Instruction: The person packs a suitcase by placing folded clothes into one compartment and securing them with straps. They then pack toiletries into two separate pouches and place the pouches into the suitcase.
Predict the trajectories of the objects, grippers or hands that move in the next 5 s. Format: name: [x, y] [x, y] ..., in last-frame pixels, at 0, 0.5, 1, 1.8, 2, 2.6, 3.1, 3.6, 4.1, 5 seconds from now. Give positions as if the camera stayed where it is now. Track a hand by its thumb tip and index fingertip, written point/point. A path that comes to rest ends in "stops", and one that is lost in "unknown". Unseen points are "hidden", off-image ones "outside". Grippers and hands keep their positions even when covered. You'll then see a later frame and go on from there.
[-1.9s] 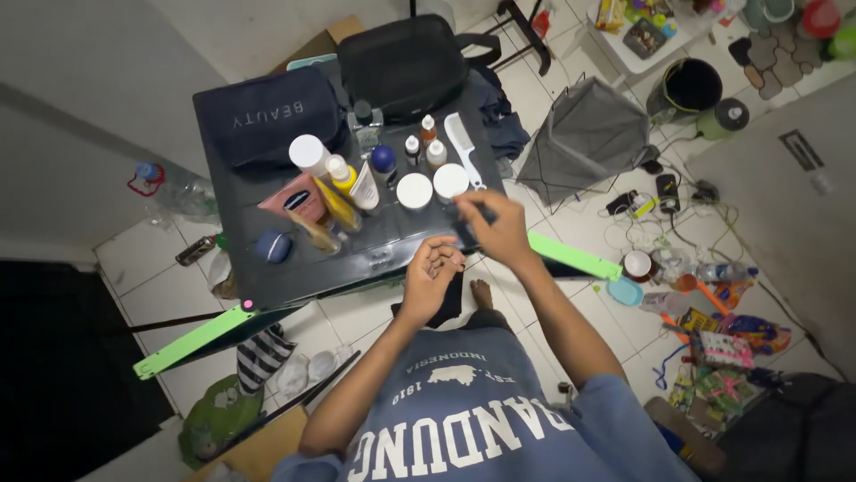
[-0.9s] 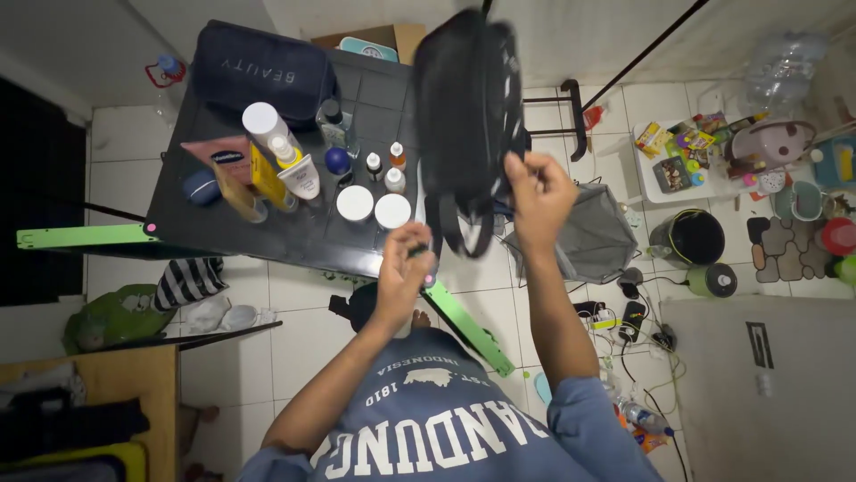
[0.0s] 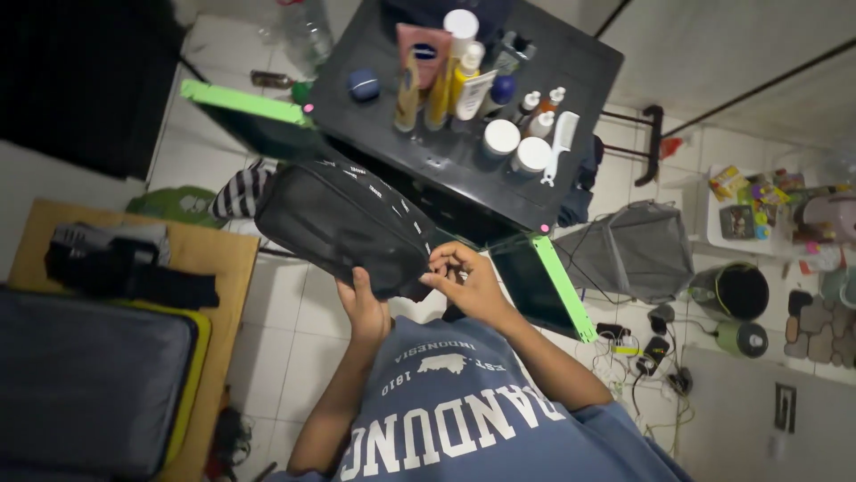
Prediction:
black mesh toiletry pouch: [350, 228] [354, 250] [393, 276] [410, 275] [412, 270] [378, 249] [421, 236] [422, 236] [446, 236] [450, 218]
white comb: [560, 146] [560, 146] [560, 146] [560, 146] [560, 146] [560, 146] [560, 146] [560, 146] [560, 148] [464, 217]
left hand: [357, 270]/[350, 251] [368, 283]/[356, 260] [393, 314]/[388, 288] [377, 285]/[366, 263] [418, 293]/[380, 258] [365, 266]/[351, 240] [396, 232]/[390, 207] [407, 228]/[394, 211] [435, 224]/[418, 209] [441, 216]/[418, 199]
right hand: [423, 282]/[427, 262] [434, 232]/[420, 230] [381, 195]/[374, 191] [411, 211]/[404, 202] [412, 205]/[406, 196] [417, 222]/[429, 170] [501, 172]/[528, 135] [510, 173]/[532, 138] [552, 157]/[581, 156] [482, 259]/[487, 239]

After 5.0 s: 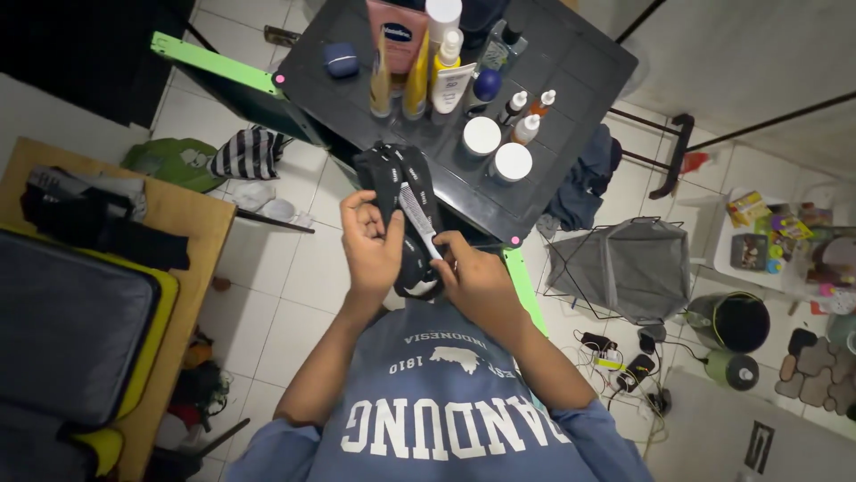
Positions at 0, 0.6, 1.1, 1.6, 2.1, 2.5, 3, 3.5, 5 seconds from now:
black mesh toiletry pouch: [405, 218] [408, 215] [412, 218] [403, 240] [383, 264] [384, 261] [393, 253] [400, 240] [412, 246]
round white-lidded jar: [511, 163] [511, 163] [511, 171] [418, 228] hidden hidden hidden [382, 208] hidden
round white-lidded jar: [481, 137] [481, 137] [481, 137] [481, 137] [481, 137] [481, 137] [481, 137] [477, 139] [413, 250]
left hand: [398, 214]/[376, 193] [399, 220]/[378, 199] [397, 215]/[378, 192] [392, 237]/[375, 212] [384, 259]/[369, 242] [377, 257]/[362, 239] [380, 249]/[364, 229] [375, 226]/[358, 210] [403, 235]/[388, 215]
right hand: [433, 267]/[440, 246] [483, 198]/[483, 189] [490, 181]/[529, 148] [415, 253]/[419, 205] [374, 259]/[359, 218] [373, 259]/[368, 232] [380, 247]/[371, 207] [452, 162]/[487, 119] [420, 265]/[414, 236]

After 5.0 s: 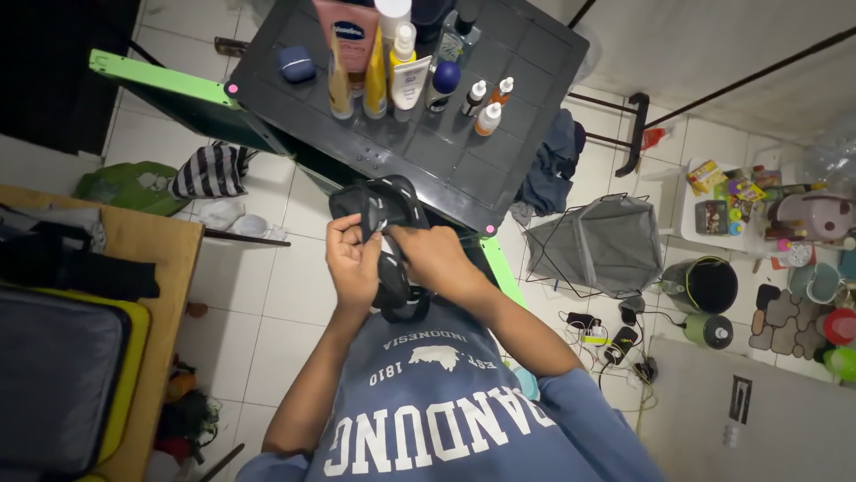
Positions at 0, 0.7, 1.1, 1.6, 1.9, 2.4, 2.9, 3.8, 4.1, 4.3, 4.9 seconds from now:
black mesh toiletry pouch: [388, 245] [387, 231] [383, 233] [382, 245] [387, 230] [393, 225] [388, 229] [387, 218] [385, 212] [382, 215] [371, 239]
round white-lidded jar: hidden [367, 207] [365, 209] [375, 224] [373, 216] [376, 210] [372, 212] [373, 202] [368, 195] [367, 199] hidden
round white-lidded jar: [389, 249] [387, 238] [384, 237] [385, 249] [393, 245] [396, 237] [393, 239] [389, 230] [387, 224] [383, 226] hidden
small white dropper bottle: [488, 119] [489, 119] [430, 206] [424, 242] [421, 262] [426, 255] [418, 257] [419, 246] [418, 239] [414, 240] [415, 256]
small dark dropper bottle: [473, 98] [473, 98] [473, 98] [473, 98] [473, 98] [477, 97] [417, 208] [400, 218] [400, 212] [395, 214] hidden
small orange dropper bottle: [500, 92] [500, 92] [500, 92] [500, 92] [500, 92] [500, 92] [500, 92] [500, 92] [503, 94] [480, 125] [374, 238]
left hand: [377, 235]/[360, 217] [357, 226]/[338, 212] [361, 229]/[338, 215] [365, 236]/[347, 222] [361, 232]/[340, 219] [366, 226]/[344, 213] [367, 226]/[346, 212] [371, 226]/[342, 206] [368, 222]/[339, 202] [365, 222]/[334, 203] [369, 246]/[342, 223]
right hand: [398, 263]/[389, 235] [475, 130]/[503, 106] [429, 230]/[428, 193] [411, 279]/[386, 256] [430, 229]/[419, 207] [467, 105]/[480, 76] [424, 209]/[421, 193] [508, 110]/[527, 77] [489, 99]/[500, 85] [471, 127]/[470, 122] [372, 249]/[380, 225]

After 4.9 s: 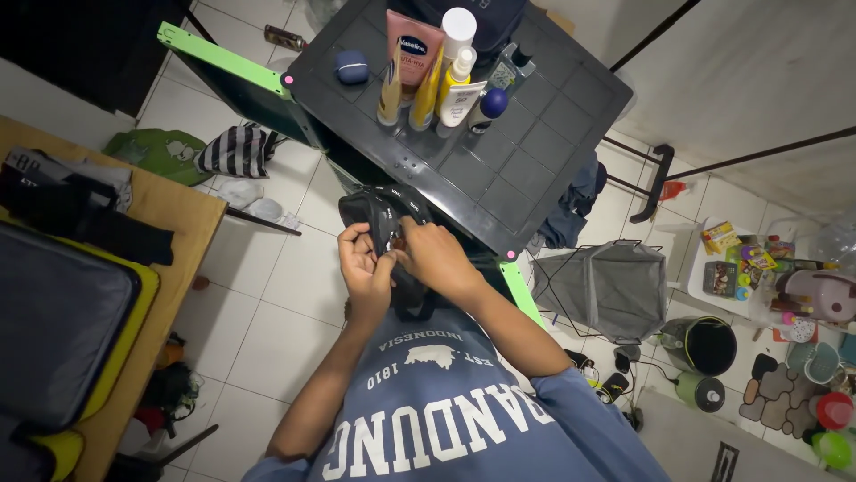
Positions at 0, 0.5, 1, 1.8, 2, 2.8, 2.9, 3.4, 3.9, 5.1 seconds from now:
black mesh toiletry pouch: [395, 245] [405, 245] [407, 232] [376, 237] [372, 252] [333, 251] [326, 253] [259, 264] [216, 333] outside
small white dropper bottle: [434, 269] [433, 282] [433, 263] hidden hidden [365, 284] [363, 286] hidden hidden hidden
small dark dropper bottle: hidden hidden [423, 235] hidden hidden [339, 264] [334, 267] hidden hidden hidden
blue-capped roll-on deodorant: [490, 110] [490, 110] [490, 110] [387, 215] hidden hidden hidden hidden hidden hidden
left hand: [391, 252]/[369, 225] [393, 248]/[370, 220] [389, 236]/[363, 212] [388, 247]/[360, 225] [376, 257]/[348, 236] [302, 279]/[278, 253] [277, 282]/[236, 264] [241, 279]/[264, 258] [213, 349]/[227, 311] outside/[193, 447]
right hand: [394, 255]/[406, 233] [417, 237]/[420, 218] [485, 124]/[507, 80] [386, 235]/[389, 190] [372, 247]/[364, 209] [364, 237]/[346, 213] [360, 236]/[343, 214] [316, 289]/[290, 237] [299, 342]/[292, 323] outside

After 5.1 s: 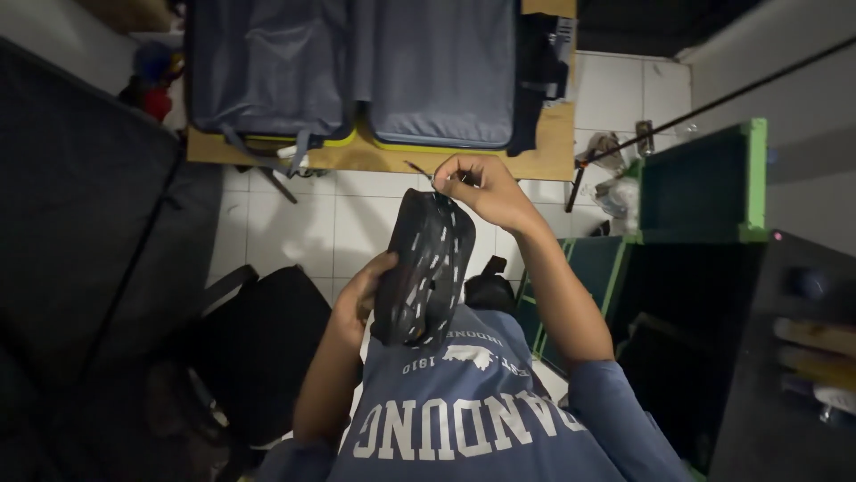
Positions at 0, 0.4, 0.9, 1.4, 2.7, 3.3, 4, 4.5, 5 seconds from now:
black mesh toiletry pouch: [424, 268] [393, 250] [370, 191] [324, 70] [285, 41] [304, 76] [283, 61] [255, 68] [239, 75]
left hand: [394, 257]/[420, 255] [360, 243]/[386, 235] [337, 193]/[361, 175] [288, 67]/[328, 66] [258, 15]/[263, 20] [283, 85]/[269, 67] [244, 68]/[231, 37] [242, 96]/[223, 65] [203, 76]/[196, 55]
right hand: [439, 186]/[437, 187] [381, 169]/[384, 171] [332, 85]/[333, 89] outside [282, 45]/[316, 44] [305, 78]/[326, 81] [291, 83]/[300, 68] [261, 83]/[291, 75] [248, 106]/[269, 78]

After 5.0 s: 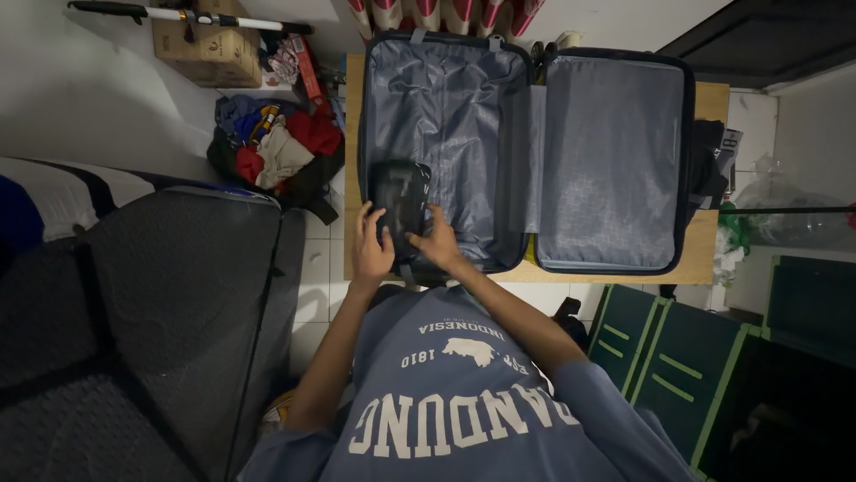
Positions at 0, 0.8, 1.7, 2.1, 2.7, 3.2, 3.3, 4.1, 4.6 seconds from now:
black mesh toiletry pouch: [399, 204] [394, 194] [398, 185] [398, 189] [400, 192] [400, 192] [400, 192] hidden hidden
left hand: [386, 228]/[382, 210] [385, 219]/[371, 195] [412, 225]/[398, 199] [413, 238]/[400, 211] [525, 269]/[538, 251] [625, 350]/[647, 342] [644, 372]/[665, 366] [798, 471]/[824, 473] outside
right hand: [409, 236]/[427, 205] [391, 222]/[411, 189] [407, 195]/[426, 158] [419, 203]/[437, 169] [546, 257]/[573, 240] [651, 346]/[672, 340] [676, 372]/[693, 365] outside/[825, 473] outside

